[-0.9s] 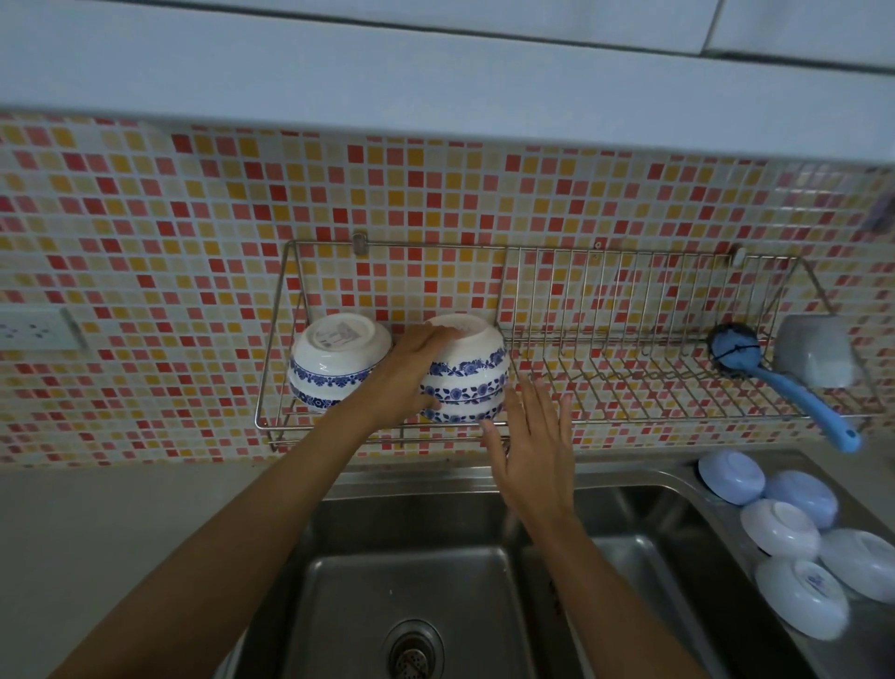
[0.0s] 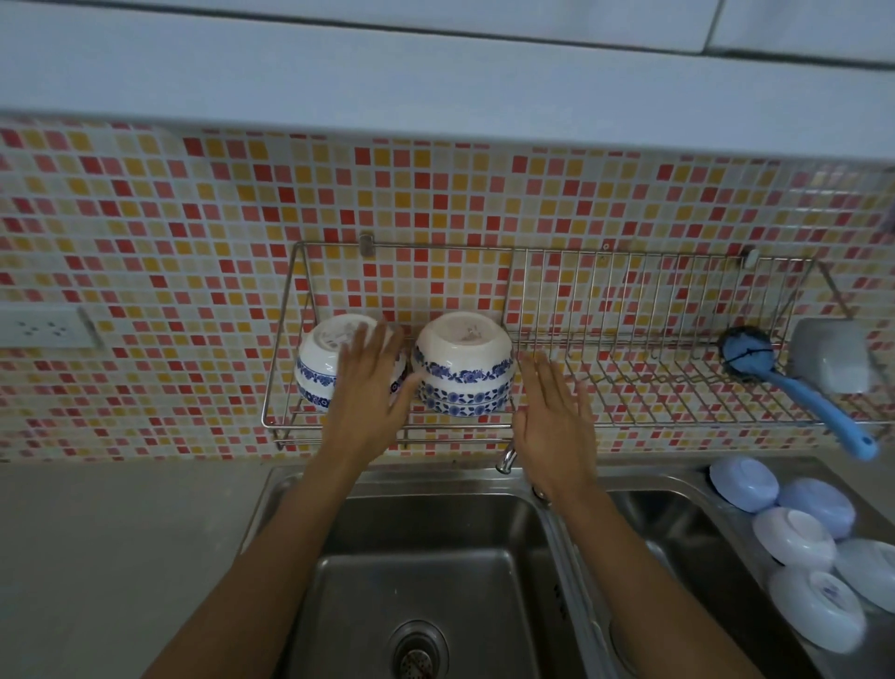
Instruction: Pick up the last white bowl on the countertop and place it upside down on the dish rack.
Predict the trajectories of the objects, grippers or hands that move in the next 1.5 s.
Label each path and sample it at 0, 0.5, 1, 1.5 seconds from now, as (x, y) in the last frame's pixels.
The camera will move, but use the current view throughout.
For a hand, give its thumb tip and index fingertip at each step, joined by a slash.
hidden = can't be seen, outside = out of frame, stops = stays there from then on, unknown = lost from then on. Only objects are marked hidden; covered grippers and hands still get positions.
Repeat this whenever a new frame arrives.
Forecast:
left hand: (417, 370)/(399, 327) (390, 388)/(366, 339) (380, 429)/(363, 374) (308, 474)/(308, 415)
right hand: (523, 399)/(531, 355) (520, 412)/(499, 352) (519, 430)/(506, 389) (484, 471)/(487, 444)

